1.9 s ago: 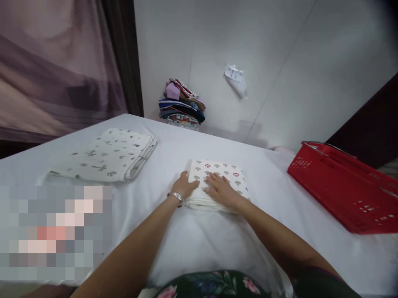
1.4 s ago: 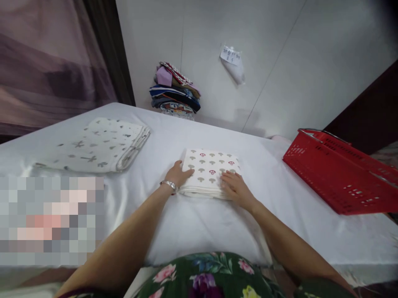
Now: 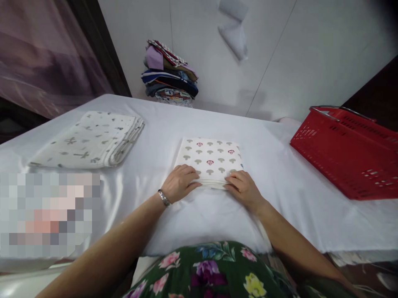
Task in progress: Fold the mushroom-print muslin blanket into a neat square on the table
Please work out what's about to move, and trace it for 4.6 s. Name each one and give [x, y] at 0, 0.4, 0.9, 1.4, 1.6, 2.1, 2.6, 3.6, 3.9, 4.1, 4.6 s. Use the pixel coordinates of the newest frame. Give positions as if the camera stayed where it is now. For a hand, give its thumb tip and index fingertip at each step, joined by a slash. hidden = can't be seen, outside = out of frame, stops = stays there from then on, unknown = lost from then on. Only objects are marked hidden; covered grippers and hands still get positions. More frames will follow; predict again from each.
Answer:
left hand: [200, 183]/[199, 180] [200, 179]/[199, 179] [203, 186]/[202, 179] [201, 181]/[202, 180] [201, 182]/[201, 181] [197, 183]/[197, 181] [200, 177]/[202, 165] [199, 181]/[201, 168] stops
right hand: [227, 186]/[224, 181] [231, 180]/[226, 178] [229, 187]/[226, 180] [233, 182]/[228, 181] [231, 187]/[227, 181] [234, 186]/[227, 182] [228, 165]/[222, 163] [220, 151]/[223, 143] [228, 147]/[231, 142] [216, 151]/[217, 142] [193, 151]/[195, 142]

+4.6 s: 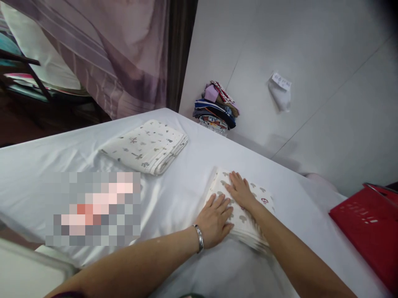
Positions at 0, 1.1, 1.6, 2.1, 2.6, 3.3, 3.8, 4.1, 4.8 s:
mushroom-print muslin blanket: [239, 205] [238, 205] [240, 203] [242, 202] [235, 201] [231, 182] [241, 183] stops
right hand: [228, 185]/[230, 174] [219, 177]/[221, 168] [223, 190]/[224, 179] [270, 200]/[274, 195] [270, 193]/[271, 193] [263, 177]/[264, 177] [269, 205]/[267, 198] [267, 211]/[264, 198] [270, 206]/[265, 197]

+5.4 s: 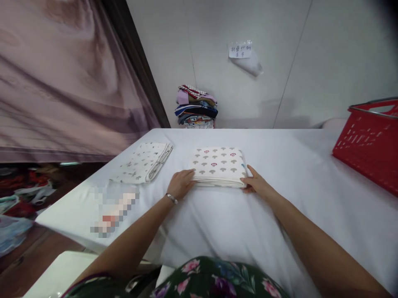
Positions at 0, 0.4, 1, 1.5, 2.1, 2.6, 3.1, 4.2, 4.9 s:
left hand: [194, 181]/[195, 175] [185, 179]/[186, 174] [205, 175]/[206, 176] [204, 178]/[206, 178] stops
right hand: [240, 179]/[248, 166] [243, 177]/[245, 165] [234, 178]/[230, 178] [235, 180]/[232, 182] [233, 178]/[230, 178] stops

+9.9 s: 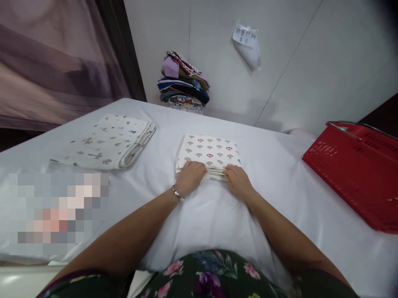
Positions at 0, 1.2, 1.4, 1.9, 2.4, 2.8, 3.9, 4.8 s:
left hand: [206, 171]/[206, 172] [205, 172]/[207, 175] [206, 173]/[206, 175] [204, 172]/[204, 173] [204, 175]/[205, 173] [195, 173]/[197, 171] [180, 166]/[176, 172] [188, 156]/[182, 159]
right hand: [226, 175]/[223, 175] [224, 177]/[221, 176] [224, 177]/[220, 171] [222, 178]/[219, 172] [223, 178]/[218, 174] [225, 179]/[219, 173] [227, 181]/[220, 174] [231, 158]/[237, 152]

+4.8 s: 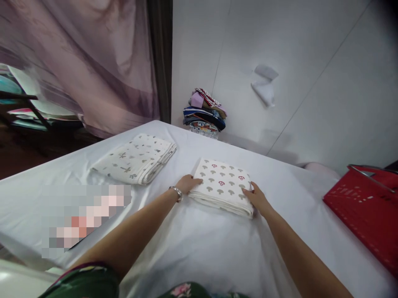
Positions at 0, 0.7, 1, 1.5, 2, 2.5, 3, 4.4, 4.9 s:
mushroom-print muslin blanket: [222, 185] [238, 198] [238, 197] [233, 211] [236, 211] [219, 193] [217, 192] stops
left hand: [203, 180]/[196, 182] [226, 205]/[226, 211] [221, 193]/[221, 196] [232, 236]/[226, 245] [224, 193]/[221, 181] [214, 174]/[207, 172] [218, 178]/[216, 172] [244, 212]/[239, 194] [228, 204]/[225, 189]
right hand: [244, 188]/[250, 182] [258, 189]/[261, 184] [253, 186]/[256, 188] [250, 189]/[250, 189] [247, 184]/[249, 186] [237, 171]/[238, 172] [245, 174]/[244, 181] [248, 183]/[246, 179] [250, 183]/[246, 180]

